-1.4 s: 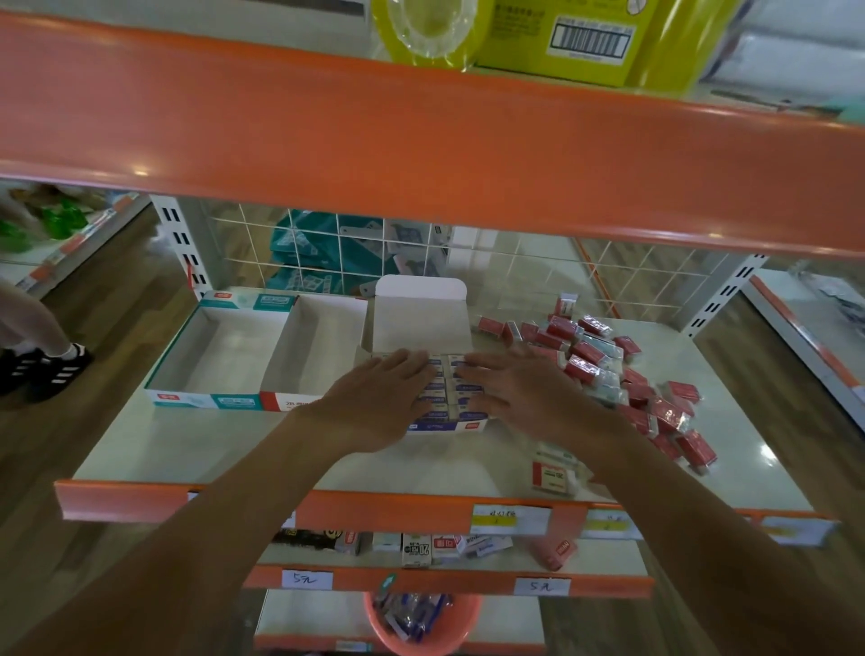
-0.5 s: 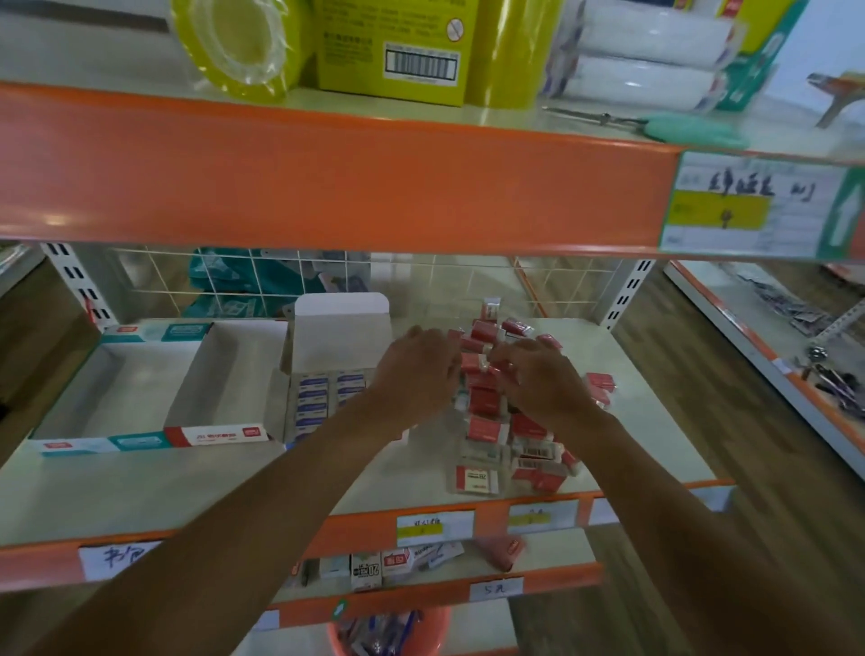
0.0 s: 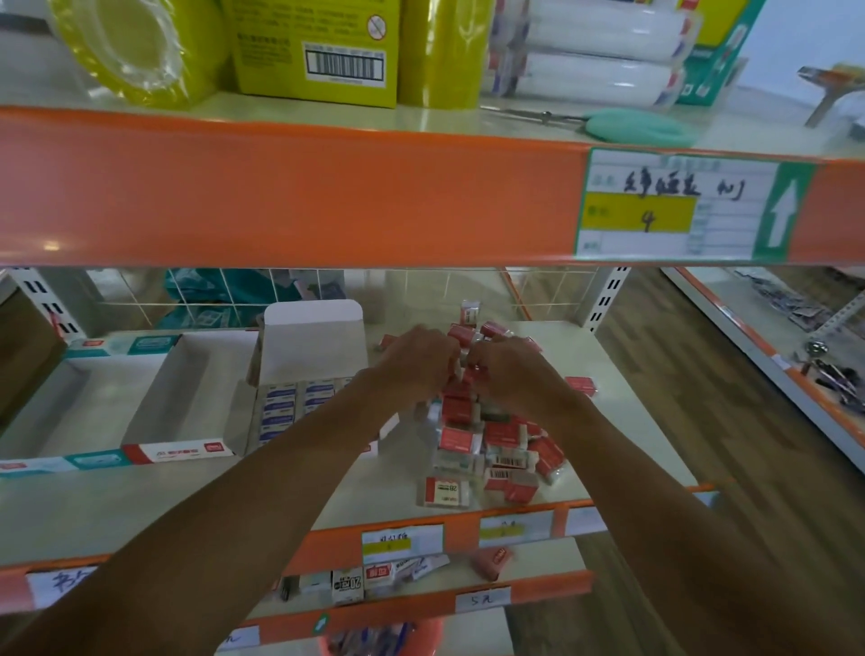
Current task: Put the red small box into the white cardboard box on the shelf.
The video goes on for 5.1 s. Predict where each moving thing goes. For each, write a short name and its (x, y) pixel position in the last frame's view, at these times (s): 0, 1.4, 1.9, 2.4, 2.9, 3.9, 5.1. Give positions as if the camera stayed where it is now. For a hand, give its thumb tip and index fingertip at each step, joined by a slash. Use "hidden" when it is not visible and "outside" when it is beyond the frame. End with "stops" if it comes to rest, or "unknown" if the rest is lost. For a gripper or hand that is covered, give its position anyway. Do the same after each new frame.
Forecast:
small red box: hidden (206, 365) (188, 360) (215, 364) (216, 368) hidden (205, 356)
small red box: hidden (262, 356) (227, 355) (232, 357) (232, 366) (232, 354) (238, 355)
left hand: (455, 367)/(451, 362) (202, 384)/(195, 359) (173, 372)/(167, 348) (209, 365)/(213, 334) (193, 365)/(201, 332) (199, 366)/(210, 348) (414, 427)/(416, 430)
right hand: (468, 375)/(470, 366) (258, 369)/(247, 343) (212, 369)/(218, 345) (216, 364)/(230, 346) (229, 368)/(229, 347) (224, 350)/(236, 335) (484, 430)/(466, 425)

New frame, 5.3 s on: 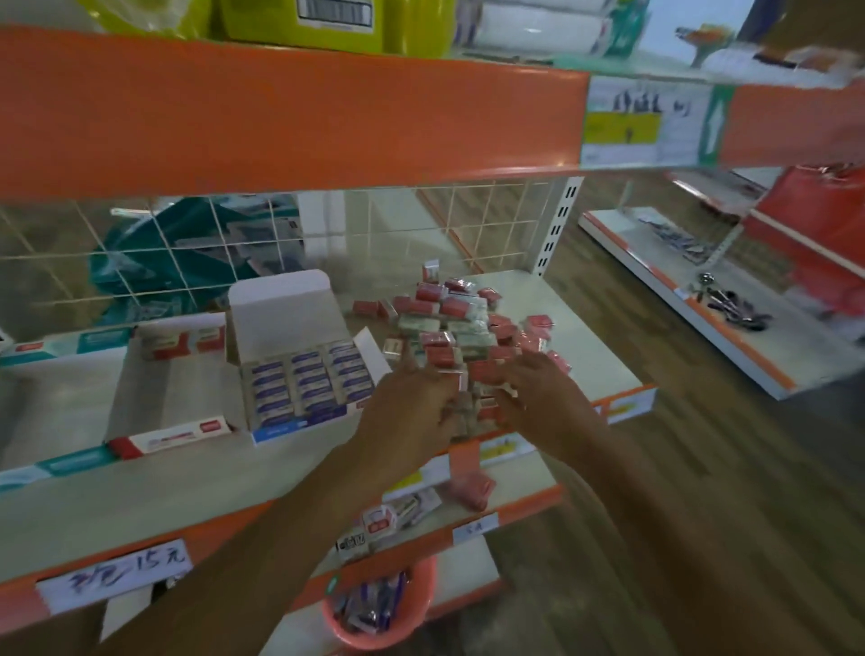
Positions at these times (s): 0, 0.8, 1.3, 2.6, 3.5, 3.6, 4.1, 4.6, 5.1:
small red box: (442, 424) (461, 411) (420, 366) (150, 382) (154, 364) (158, 362) (171, 359) (173, 359) hidden
small red box: hidden (495, 403) (457, 370) (223, 353) (194, 349) (202, 352) (202, 348) (205, 353) (208, 353)
left hand: (461, 407)/(461, 401) (471, 414)/(470, 398) (431, 377)/(423, 359) (159, 401)/(158, 366) (167, 364)/(151, 337) (171, 360)/(150, 334) (162, 355)/(158, 335) (170, 357)/(164, 330) (167, 325)/(160, 323)
right hand: (499, 391)/(480, 378) (510, 410)/(498, 391) (465, 371)/(460, 358) (225, 332)/(224, 356) (186, 362)/(196, 339) (189, 370)/(204, 346) (194, 348)/(203, 332) (194, 353)/(208, 340) (187, 321)/(202, 320)

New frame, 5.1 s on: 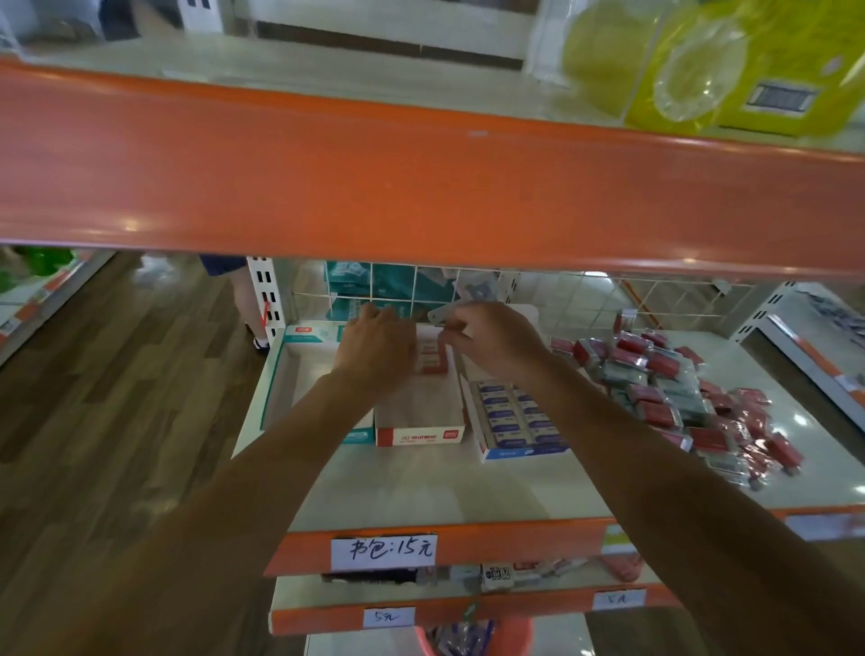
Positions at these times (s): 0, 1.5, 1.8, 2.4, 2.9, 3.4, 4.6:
small red box: hidden (667, 450) (668, 454) (635, 374) (513, 368) (450, 363) (404, 378)
small red box: hidden (686, 400) (696, 395) (679, 354) (563, 359) (491, 359) (437, 368)
left hand: (422, 334)/(409, 330) (681, 450)/(690, 419) (678, 451)/(688, 425) (650, 404)/(636, 387) (536, 387)/(528, 347) (468, 355)/(453, 351) (406, 377)/(394, 352)
right hand: (440, 334)/(447, 334) (686, 416)/(671, 372) (686, 418)/(677, 376) (666, 365)/(687, 362) (550, 373)/(570, 358) (486, 370)/(492, 352) (430, 382)/(439, 370)

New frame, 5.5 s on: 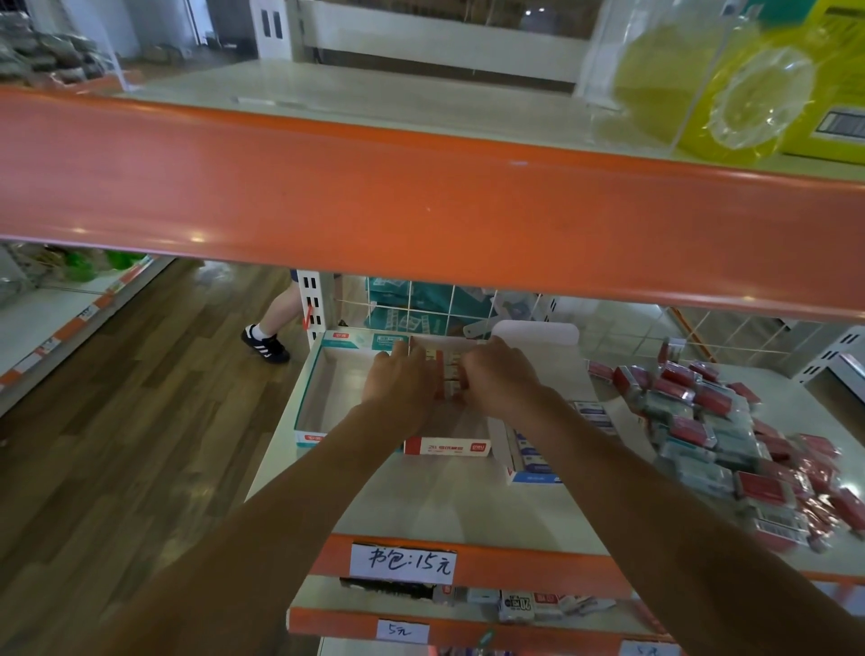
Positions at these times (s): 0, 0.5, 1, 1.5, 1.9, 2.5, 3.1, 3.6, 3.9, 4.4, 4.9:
small red box: (601, 371) (601, 371) hidden hidden hidden hidden (598, 342) (505, 364) (464, 371) (425, 373) (426, 394)
small red box: hidden hidden hidden hidden (637, 423) (640, 418) (648, 381) (562, 374) (511, 379) (479, 381) (473, 394)
left hand: (432, 386)/(434, 348) (448, 391)/(441, 351) (553, 369)/(542, 364) (647, 390)/(635, 392) (615, 369)/(607, 367) (616, 370)/(606, 369) (610, 365)/(613, 340) (515, 387)/(516, 353) (477, 394)/(465, 362) (433, 370)/(433, 354) (442, 401)/(434, 377)
right hand: (463, 378)/(465, 363) (461, 373)/(466, 362) (591, 376)/(590, 371) (643, 433)/(636, 417) (641, 444)/(632, 409) (647, 426)/(630, 408) (639, 395)/(638, 373) (544, 392)/(549, 364) (494, 392)/(500, 368) (458, 397)/(464, 370) (457, 408)/(459, 384)

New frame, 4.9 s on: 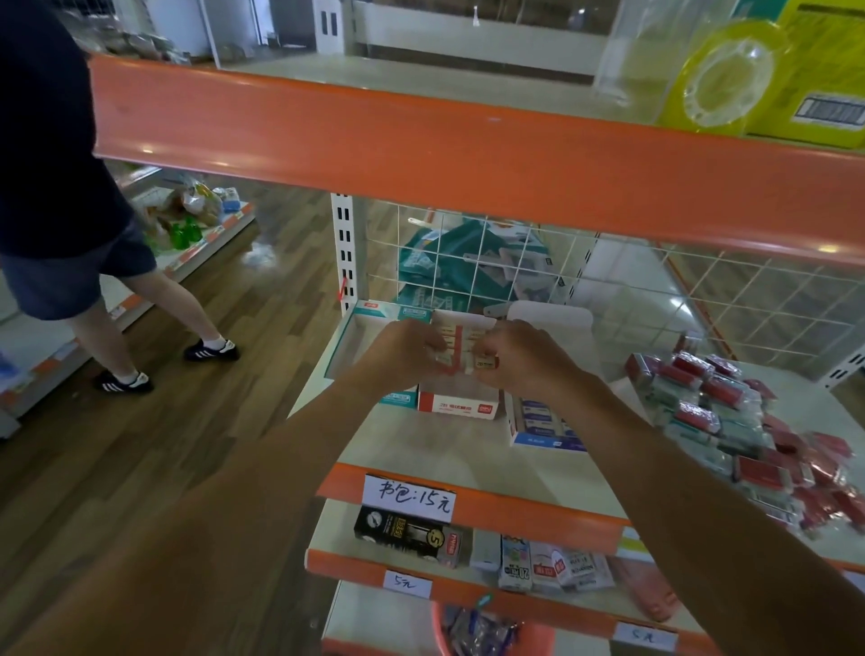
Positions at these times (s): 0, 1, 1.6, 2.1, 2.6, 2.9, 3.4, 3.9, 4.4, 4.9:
small red box: (484, 361) (470, 373) (472, 373) stops
small red box: hidden hidden hidden hidden hidden hidden hidden (730, 415) (668, 373) (531, 361)
small red box: hidden hidden hidden hidden hidden hidden hidden hidden (717, 374) (589, 364)
left hand: (455, 364)/(450, 344) (447, 362)/(443, 350) (450, 364)/(446, 353) (476, 345)/(475, 337) (636, 365)/(629, 370) (715, 403)/(714, 399) (717, 425)/(707, 412) (735, 432)/(735, 404) (681, 398)/(666, 365) (544, 372)/(534, 356)
right hand: (469, 372)/(473, 352) (470, 370)/(474, 362) (471, 364)/(476, 355) (490, 341)/(492, 331) (686, 372)/(675, 388) (773, 406)/(732, 387) (791, 458)/(773, 456) (781, 459)/(790, 455) (719, 366)/(700, 352) (572, 365)/(578, 343)

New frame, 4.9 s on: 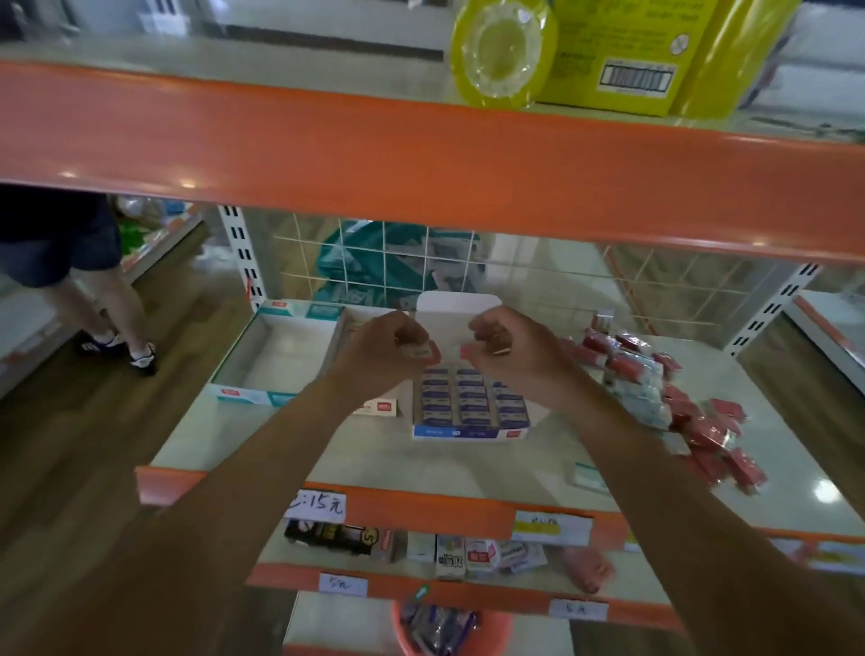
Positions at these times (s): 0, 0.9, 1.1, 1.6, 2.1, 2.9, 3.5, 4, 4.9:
small red box: (420, 352) (349, 372) (349, 380) stops
small red box: (476, 350) (372, 371) (372, 378) (368, 378) (374, 378) (377, 378) stops
left hand: (437, 362)/(425, 346) (352, 366)/(351, 355) (346, 365)/(350, 352) (344, 370)/(346, 359) (343, 370)/(347, 355) (346, 368)/(349, 357) (351, 348)/(353, 346) (489, 322)/(483, 319) (691, 408)/(689, 409)
right hand: (463, 353)/(469, 330) (368, 371)/(372, 360) (367, 373)/(368, 360) (367, 377)/(368, 365) (376, 382)/(374, 377) (375, 376)/(377, 373) (380, 344)/(388, 338) (509, 331)/(516, 335) (711, 441)/(708, 426)

